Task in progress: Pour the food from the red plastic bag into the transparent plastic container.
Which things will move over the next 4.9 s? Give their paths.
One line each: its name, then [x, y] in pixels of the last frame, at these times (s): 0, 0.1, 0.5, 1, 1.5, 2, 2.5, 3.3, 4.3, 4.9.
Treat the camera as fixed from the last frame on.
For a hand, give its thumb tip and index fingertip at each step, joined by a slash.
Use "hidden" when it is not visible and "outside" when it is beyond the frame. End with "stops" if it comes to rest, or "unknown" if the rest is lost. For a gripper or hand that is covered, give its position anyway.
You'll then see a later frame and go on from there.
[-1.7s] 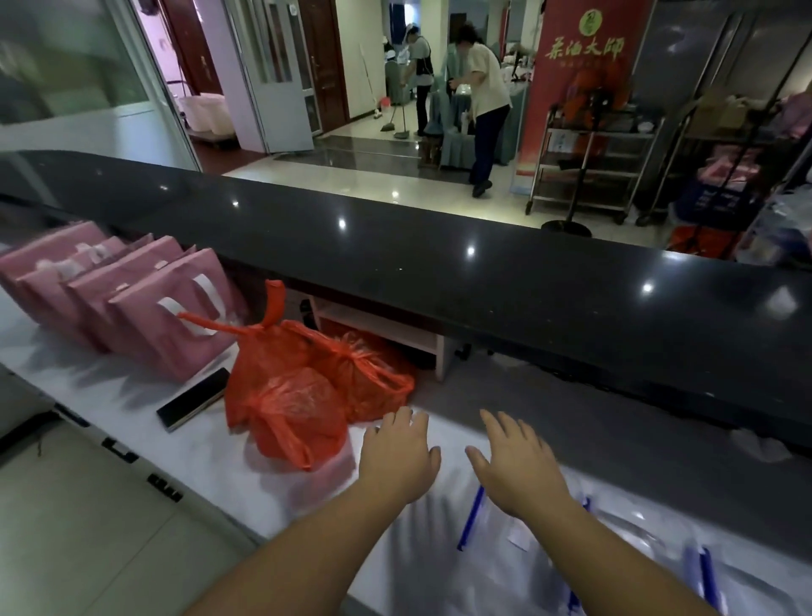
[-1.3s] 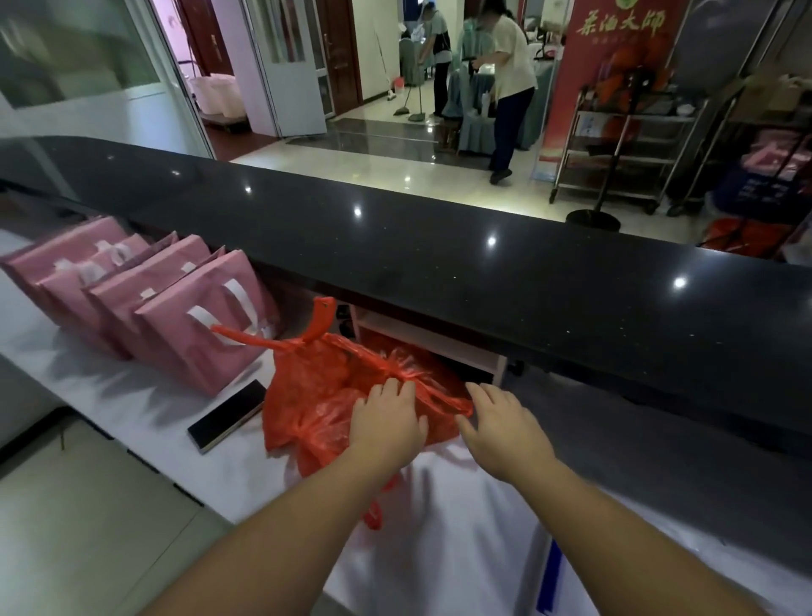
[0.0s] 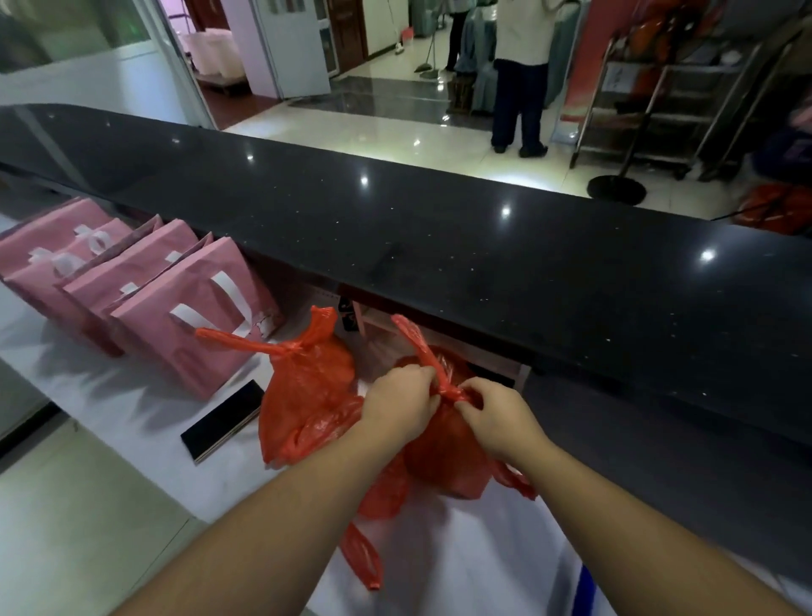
red plastic bag: [450, 438] [462, 452] [501, 507] [511, 532] [516, 526] [513, 522] [518, 503] [506, 516] outside outside
left hand: [439, 391]/[432, 385] [451, 398]/[445, 395] [477, 434]/[472, 438] [478, 458]/[487, 433] [445, 438]/[441, 442] [466, 421]/[460, 425] [461, 380]/[451, 390] [491, 380]/[516, 375] outside outside
right hand: [456, 398]/[450, 392] [472, 407]/[464, 400] [541, 456]/[527, 459] [530, 492]/[532, 460] [610, 490]/[589, 490] [569, 472]/[562, 477] [586, 430]/[585, 440] [562, 408]/[530, 408] outside/[639, 578] outside

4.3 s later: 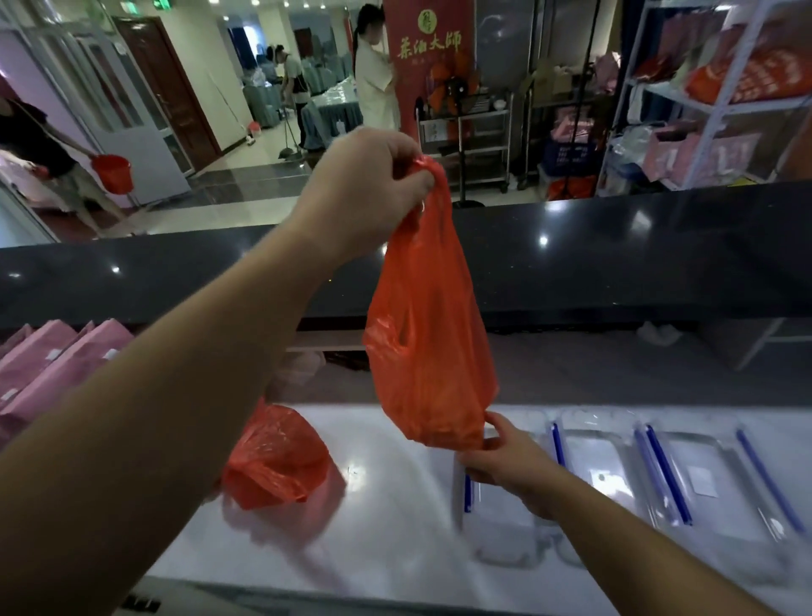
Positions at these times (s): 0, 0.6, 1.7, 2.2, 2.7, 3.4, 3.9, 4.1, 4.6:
red plastic bag: [429, 333] [586, 413] [551, 434] [543, 424] [540, 475] [499, 443] [508, 453] [517, 440] [516, 430]
left hand: [435, 170]/[435, 178] [517, 208]/[514, 221] [520, 353]/[516, 357] [527, 346]/[526, 353] [513, 425]/[508, 430] [497, 370]/[503, 373] [519, 353]/[525, 352] [519, 345]/[521, 351] [508, 344]/[502, 363]
right hand: [454, 456]/[469, 417] [689, 502]/[668, 522] [629, 478]/[628, 499] [583, 371]/[612, 439] [553, 406]/[575, 447] [556, 339]/[556, 359] [535, 334]/[532, 354] [523, 475]/[562, 466] [577, 499]/[575, 511]

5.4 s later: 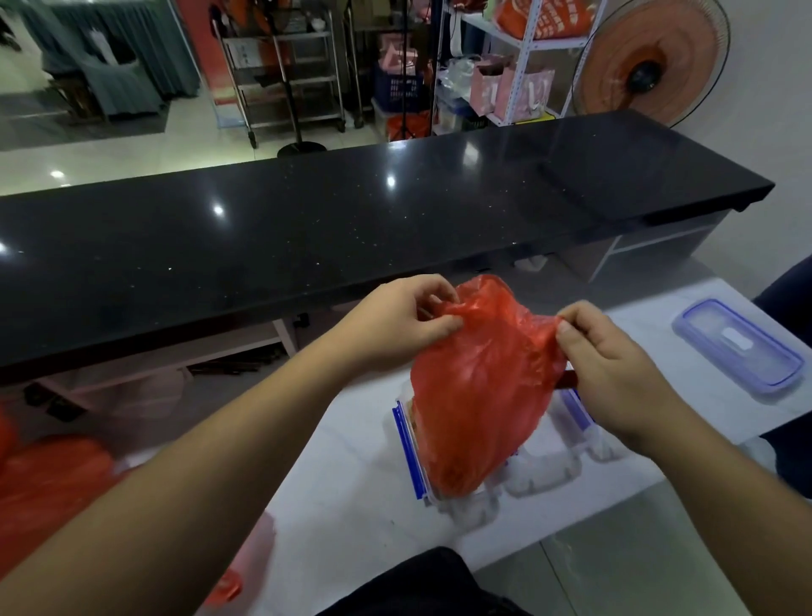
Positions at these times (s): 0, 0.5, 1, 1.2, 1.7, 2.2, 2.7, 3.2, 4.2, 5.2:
red plastic bag: [482, 384] [483, 393] [493, 352] [488, 347] [499, 310] [515, 299] [551, 297] [582, 266] [601, 294] [386, 304]
bunch of yellow food sticks: [450, 464] [445, 465] [438, 457] [439, 459] [445, 450] [457, 441] [462, 438] [463, 436] [459, 431] [456, 437]
left hand: [459, 316]/[460, 308] [474, 298]/[469, 297] [458, 387]/[442, 351] [443, 409]/[438, 369] [431, 377]/[440, 367] [444, 450]/[448, 419] [452, 472]/[472, 426] [458, 466]/[466, 435] [475, 462]/[472, 416] [368, 392]/[360, 389]
right hand: [559, 324]/[550, 348] [515, 308]/[515, 296] [497, 274]/[492, 293] [498, 263]/[491, 283] [517, 222]/[509, 240] [547, 215]/[528, 232] [591, 207]/[568, 227] [654, 180]/[621, 198] [689, 237]/[659, 238] [435, 257]/[414, 259]

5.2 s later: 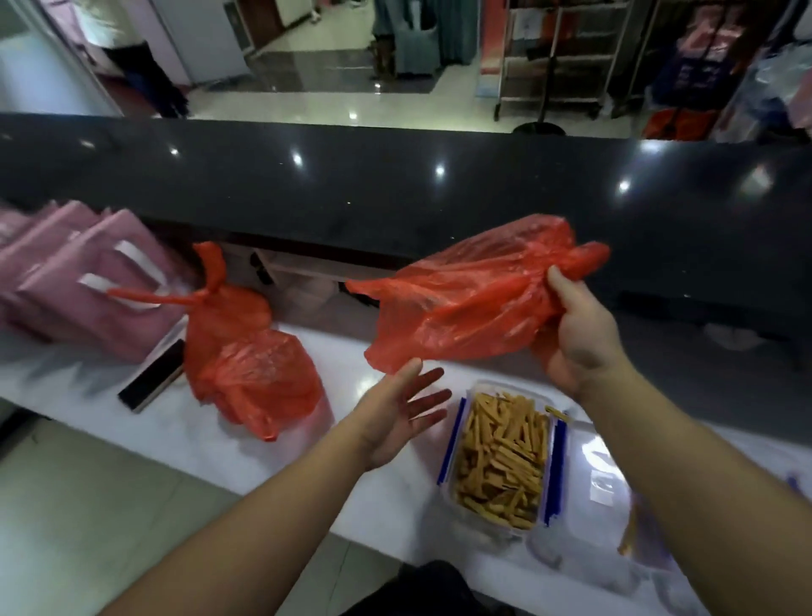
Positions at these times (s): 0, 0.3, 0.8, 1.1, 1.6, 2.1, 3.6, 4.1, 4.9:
red plastic bag: [476, 295] [410, 324] [379, 327] [378, 330] [375, 335] stops
bunch of yellow food sticks: [502, 457] [502, 457] [502, 457] [502, 457] [502, 457] [502, 457] [507, 456] [510, 456] [372, 411]
single yellow food stick: [628, 531] [628, 531] [628, 531] [628, 531] [628, 531] [613, 536] hidden hidden hidden
left hand: [423, 363]/[428, 360] [393, 330]/[370, 330] [365, 340]/[361, 343] unknown
right hand: [546, 270]/[529, 265] [477, 322]/[469, 325] [484, 339]/[491, 338] [582, 402]/[580, 395] [645, 502]/[621, 486] [623, 530]/[627, 509] [530, 449]/[535, 456] [514, 467]/[518, 453] [379, 375]/[385, 359]

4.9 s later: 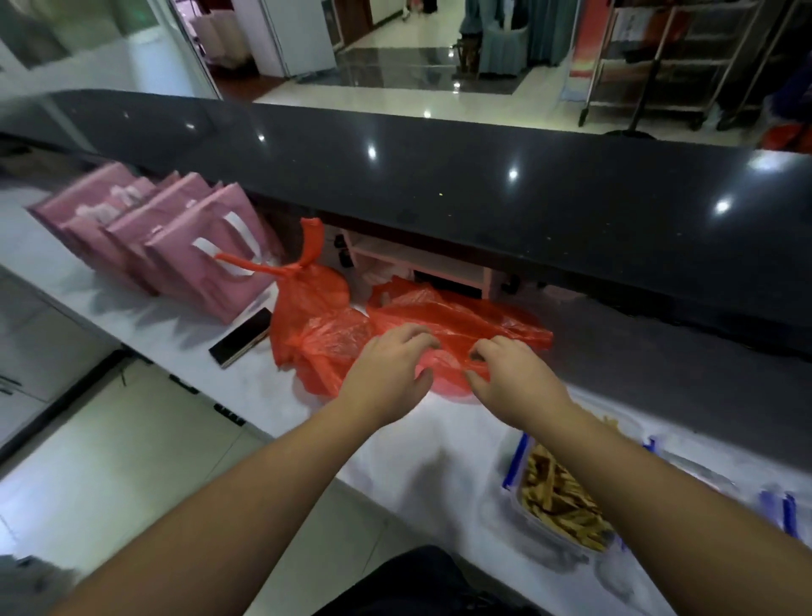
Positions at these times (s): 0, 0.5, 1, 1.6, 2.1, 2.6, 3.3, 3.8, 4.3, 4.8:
red plastic bag: [332, 352] [348, 366] [370, 377] [371, 378] [377, 391] [381, 377] [390, 368] [376, 356] [356, 350] [349, 352]
left hand: [425, 369]/[435, 345] [286, 352]/[290, 343] [320, 360]/[315, 340] [308, 317]/[318, 312] [336, 324]/[344, 322] [296, 315]/[298, 317] [293, 302]/[292, 303] [294, 271]/[287, 247] [275, 224]/[274, 214] [282, 218]/[291, 214]
right hand: [464, 366]/[469, 351] [317, 331]/[321, 314] [329, 338]/[334, 339] [360, 312]/[356, 316] [352, 348]/[355, 331] [416, 327]/[407, 332] [404, 291]/[395, 310] [376, 265]/[366, 259] [352, 247]/[344, 267] [341, 255]/[336, 277]

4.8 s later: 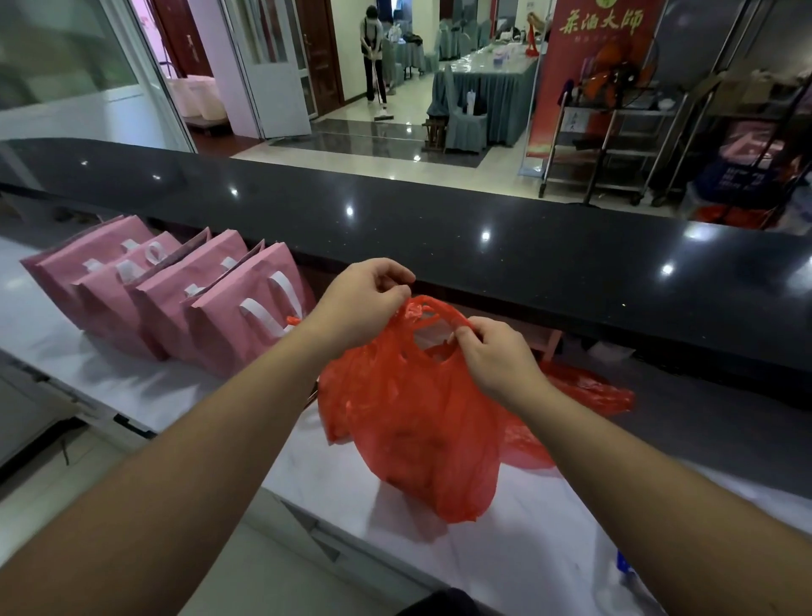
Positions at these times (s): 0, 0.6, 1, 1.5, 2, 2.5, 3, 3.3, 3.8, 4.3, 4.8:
red plastic bag: [426, 422] [461, 421] [642, 459] outside outside outside outside outside outside outside outside
left hand: [407, 285]/[415, 281] [443, 278]/[469, 253] [736, 188]/[773, 159] outside outside outside outside outside outside [808, 499]/outside outside
right hand: [462, 322]/[452, 345] [501, 394]/[497, 363] [606, 584]/[599, 484] outside outside outside outside outside outside outside outside

